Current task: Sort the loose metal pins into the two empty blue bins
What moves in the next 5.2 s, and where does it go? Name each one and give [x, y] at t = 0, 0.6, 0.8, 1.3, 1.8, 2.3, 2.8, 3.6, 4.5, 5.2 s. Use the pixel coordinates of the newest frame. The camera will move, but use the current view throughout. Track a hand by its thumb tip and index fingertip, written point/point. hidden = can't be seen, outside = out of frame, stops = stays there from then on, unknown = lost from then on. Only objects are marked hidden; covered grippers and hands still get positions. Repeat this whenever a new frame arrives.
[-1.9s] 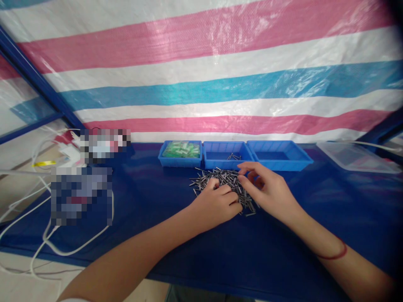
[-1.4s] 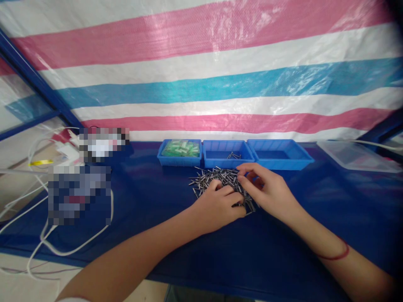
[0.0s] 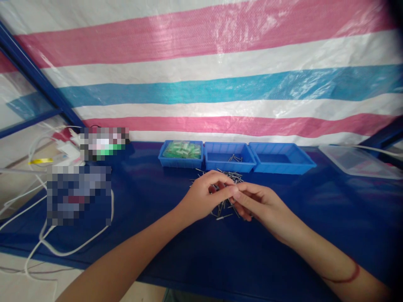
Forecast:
metal pin: hidden hidden hidden hidden hidden hidden hidden [238, 178] [243, 175] [231, 154]
left hand: [236, 190]/[236, 187] [233, 185]/[233, 185] [234, 186]/[235, 184] [232, 183]/[232, 186] [226, 181]/[228, 180] [240, 206]/[233, 204] [240, 190]/[237, 192] [235, 177]/[234, 178] [238, 178]/[239, 175] [239, 193]/[239, 194]
right hand: [233, 192]/[230, 201] [234, 187]/[229, 200] [233, 189]/[229, 200] [241, 193]/[241, 187] [229, 148]/[232, 144] [245, 173]/[242, 165] [244, 180]/[242, 180] [241, 180]/[237, 180] [242, 181]/[242, 180] [232, 148]/[237, 143]

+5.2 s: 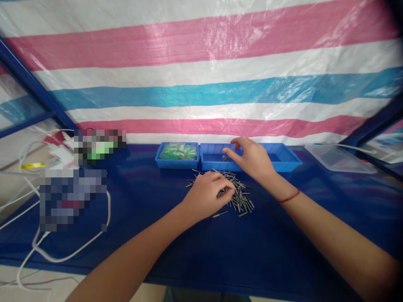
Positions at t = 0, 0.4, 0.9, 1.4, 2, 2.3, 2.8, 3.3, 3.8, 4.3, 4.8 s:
left hand: [233, 192]/[234, 192] [245, 220]/[237, 214] [228, 176]/[228, 178] [234, 181]/[236, 181] [234, 182]/[236, 181] [236, 183]/[237, 182] [231, 178]/[229, 177] [233, 201]/[230, 201] [234, 205]/[230, 204] [234, 205]/[230, 206] [236, 194]/[233, 195]
right hand: [226, 149]/[231, 145] [234, 176]/[231, 168] [233, 179]/[231, 178] [237, 179]/[233, 176] [236, 181]/[231, 175] [235, 181]/[232, 179] [235, 177]/[232, 182] [236, 157]/[235, 163] [234, 174]/[230, 174] [235, 175]/[230, 176] [242, 169]/[238, 173]

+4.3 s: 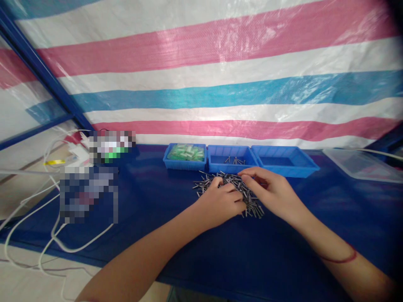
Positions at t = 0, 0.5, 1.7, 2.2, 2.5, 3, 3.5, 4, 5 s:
metal pin: hidden hidden [241, 177] [233, 155] hidden hidden hidden hidden hidden
left hand: [242, 209]/[238, 209] [245, 198]/[242, 199] [239, 183]/[236, 182] [233, 185]/[234, 185] [250, 216]/[251, 213] [249, 210]/[244, 212] [240, 200]/[239, 199] [243, 207]/[239, 205] [245, 187]/[245, 190]
right hand: [244, 178]/[239, 178] [251, 172]/[247, 176] [243, 183]/[236, 181] [234, 151]/[238, 164] [246, 172]/[242, 175] [250, 177]/[245, 180] [253, 174]/[250, 178] [249, 179]/[245, 184] [246, 183]/[240, 182]

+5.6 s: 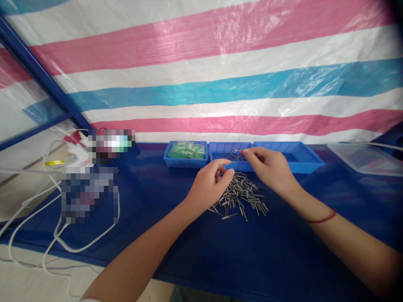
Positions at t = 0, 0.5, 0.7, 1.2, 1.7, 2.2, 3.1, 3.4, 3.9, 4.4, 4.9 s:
metal pin: hidden hidden hidden hidden hidden [248, 178] [247, 176] [242, 160] hidden hidden hidden
left hand: [233, 172]/[232, 165] [250, 206]/[248, 204] [247, 208]/[243, 206] [248, 200]/[244, 201] [256, 201]/[248, 199] [247, 182]/[245, 182] [248, 181]/[243, 181] [233, 171]/[233, 172] [241, 197]/[242, 196] [248, 210]/[245, 208] [247, 209]/[245, 209]
right hand: [243, 152]/[241, 160] [251, 170]/[247, 172] [250, 171]/[245, 174] [252, 172]/[246, 177] [250, 174]/[246, 178] [253, 170]/[248, 180] [251, 179]/[247, 177] [248, 164]/[244, 171] [251, 160]/[247, 159] [249, 170]/[244, 171] [248, 172]/[242, 173]

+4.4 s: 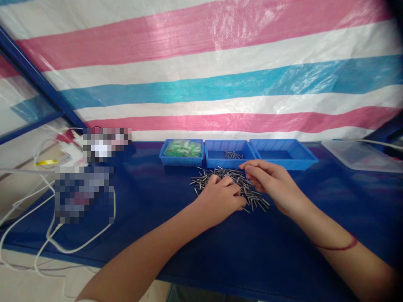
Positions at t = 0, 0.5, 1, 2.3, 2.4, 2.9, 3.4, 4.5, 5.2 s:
metal pin: hidden hidden [237, 174] [237, 173] [237, 172] [231, 149] hidden hidden hidden
left hand: [243, 207]/[241, 206] [242, 207]/[240, 207] [235, 172]/[235, 172] [233, 170]/[236, 177] [235, 171]/[236, 182] [228, 173]/[230, 168] [248, 211]/[245, 210] [236, 176]/[235, 175] [242, 180]/[244, 182]
right hand: [244, 168]/[240, 169] [243, 170]/[238, 171] [238, 175]/[236, 187] [239, 180]/[244, 181] [239, 179]/[243, 179] [233, 150]/[233, 150] [241, 174]/[236, 169] [234, 179]/[232, 190] [244, 183]/[249, 185]

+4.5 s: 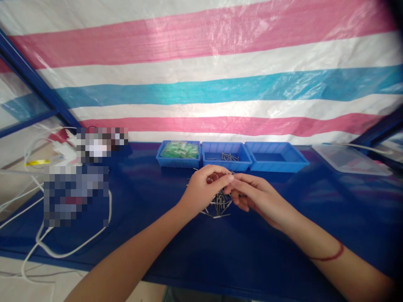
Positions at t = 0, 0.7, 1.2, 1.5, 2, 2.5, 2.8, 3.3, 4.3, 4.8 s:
metal pin: [232, 180] [238, 179] [229, 152] hidden hidden hidden hidden hidden hidden hidden
metal pin: hidden hidden hidden hidden hidden [234, 186] [237, 181] [238, 183] [228, 151] hidden
left hand: [232, 177]/[231, 176] [238, 181]/[239, 184] [238, 202]/[232, 197] [237, 202]/[231, 199] [238, 191]/[235, 191] [237, 190]/[235, 186] [240, 187]/[237, 182] [241, 184]/[236, 184] [220, 169]/[221, 164] [212, 203]/[212, 206]
right hand: [231, 180]/[228, 191] [240, 184]/[245, 186] [233, 152]/[231, 145] [240, 178]/[236, 169] [239, 187]/[236, 184] [237, 186]/[235, 188] [239, 183]/[237, 181] [239, 182]/[237, 182] [228, 149]/[232, 153] [233, 180]/[232, 185]

